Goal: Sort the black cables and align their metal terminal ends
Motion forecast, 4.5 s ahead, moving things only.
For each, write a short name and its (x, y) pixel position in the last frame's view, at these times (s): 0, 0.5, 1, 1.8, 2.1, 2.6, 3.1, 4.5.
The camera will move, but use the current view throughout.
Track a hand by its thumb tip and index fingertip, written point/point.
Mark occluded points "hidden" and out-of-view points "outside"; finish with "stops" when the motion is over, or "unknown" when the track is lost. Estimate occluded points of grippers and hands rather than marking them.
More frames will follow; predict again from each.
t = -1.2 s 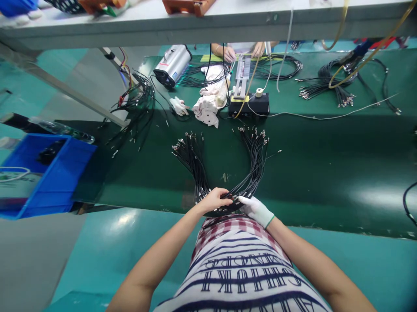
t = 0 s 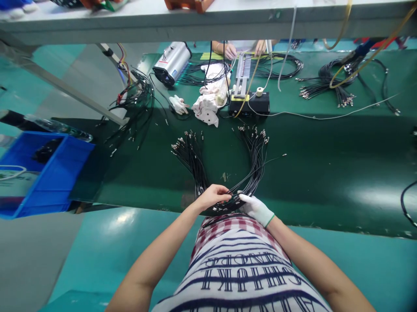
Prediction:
large bundle of black cables: (225, 205) (226, 207) (227, 207) (230, 211) (217, 216) stops
small bundle of black cables: hidden hidden hidden (198, 132) (213, 178) (229, 191) (220, 190) (221, 194)
left hand: (232, 197)/(232, 198) (234, 201)/(233, 202) (234, 197)/(230, 200) (184, 147)/(181, 157) (212, 189)/(208, 195) (223, 207)/(222, 216) (212, 202)/(212, 212) (203, 154)/(211, 154)
right hand: (239, 196)/(238, 191) (239, 197)/(236, 192) (239, 196)/(236, 195) (248, 194)/(249, 197) (251, 204)/(257, 208) (233, 146)/(229, 147) (255, 144)/(249, 145) (219, 184)/(219, 171)

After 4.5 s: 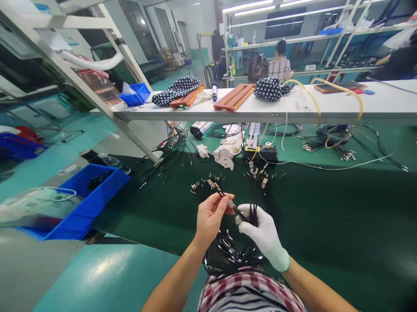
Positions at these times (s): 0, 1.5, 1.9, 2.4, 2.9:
small bundle of black cables: (240, 232) (242, 239) stops
left hand: (230, 197)/(233, 197) (241, 194)/(239, 188) (240, 189)/(241, 190) (242, 191)/(246, 191) (243, 195)/(247, 201)
right hand: (237, 224)/(237, 212) (243, 213)/(245, 226) (249, 215)/(247, 232) (249, 213)/(245, 226) (250, 205)/(247, 215)

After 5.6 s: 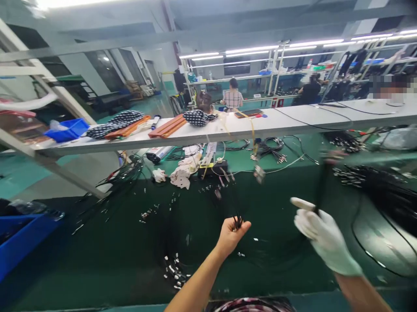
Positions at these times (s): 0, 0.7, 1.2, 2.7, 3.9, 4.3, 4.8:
small bundle of black cables: (274, 264) (277, 257) (280, 248) (275, 252) (281, 249) (286, 254) (283, 249)
left hand: (249, 223)/(238, 233) (262, 233)/(253, 245) (274, 247)/(266, 220) (263, 224)/(263, 225) (269, 240)/(263, 217) (272, 229)/(263, 236) (273, 231)/(267, 239)
right hand: (300, 209)/(288, 200) (267, 218)/(260, 198) (261, 219)/(256, 218) (266, 215)/(260, 216) (266, 219)/(261, 221) (294, 201)/(282, 203) (272, 212)/(271, 212)

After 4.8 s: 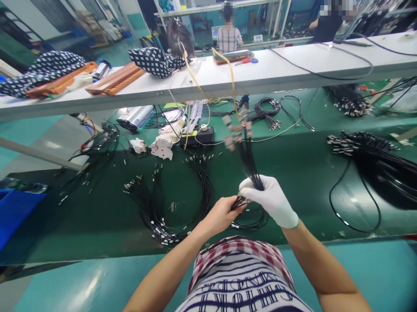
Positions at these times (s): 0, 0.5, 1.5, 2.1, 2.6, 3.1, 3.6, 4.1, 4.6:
small bundle of black cables: (251, 225) (251, 229) (219, 247) (247, 232) (240, 254) (236, 248) (233, 243) (237, 234) (247, 244)
left hand: (245, 206)/(239, 213) (237, 198)/(236, 209) (127, 142)/(152, 159) (232, 164)/(227, 171) (260, 161)/(262, 177) (271, 189)/(265, 174) (237, 203)/(240, 202) (224, 206)/(225, 207) (243, 222)/(239, 196)
right hand: (242, 190)/(242, 188) (242, 194)/(241, 191) (298, 176)/(286, 186) (252, 205)/(244, 208) (233, 208)/(238, 204) unknown

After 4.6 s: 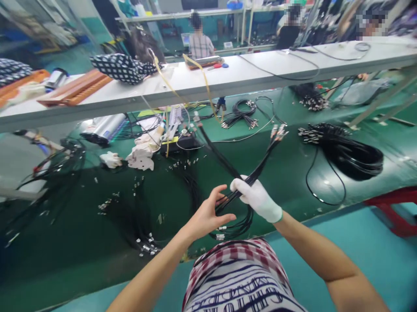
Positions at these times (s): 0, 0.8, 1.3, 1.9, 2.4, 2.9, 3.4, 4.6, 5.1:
large bundle of black cables: (153, 248) (153, 248) (153, 248) (153, 248) (153, 248) (132, 245) (88, 277) (37, 259) (43, 256)
small bundle of black cables: (235, 225) (267, 250) (261, 212) (268, 206) (266, 210) (265, 201) (260, 201) stops
left hand: (233, 214)/(227, 191) (259, 238)/(253, 235) (262, 185)/(257, 189) (253, 189)/(251, 180) (257, 195)/(253, 181) (182, 248)/(179, 233) (177, 252)/(179, 248) (163, 235)/(169, 239) (161, 234)/(169, 239)
right hand: (235, 181)/(235, 191) (225, 201)/(223, 207) (267, 202)/(264, 195) (283, 207)/(284, 200) (277, 200)/(278, 193) (234, 192)/(235, 187) (196, 235)/(195, 226) (173, 239)/(174, 233) (175, 239)/(177, 233)

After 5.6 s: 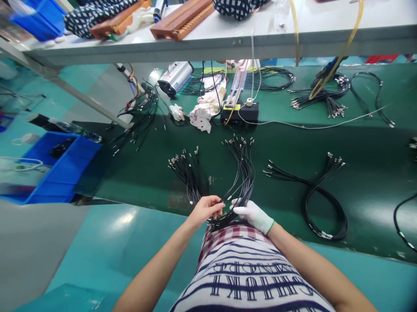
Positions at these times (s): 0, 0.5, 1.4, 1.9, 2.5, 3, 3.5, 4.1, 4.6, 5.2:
left hand: (227, 204)/(222, 208) (230, 215)/(227, 215) (229, 211)/(226, 212) (227, 202)/(225, 208) (223, 201)/(223, 205) (224, 202)/(223, 206) (228, 209)/(226, 211) (229, 214)/(227, 213) stops

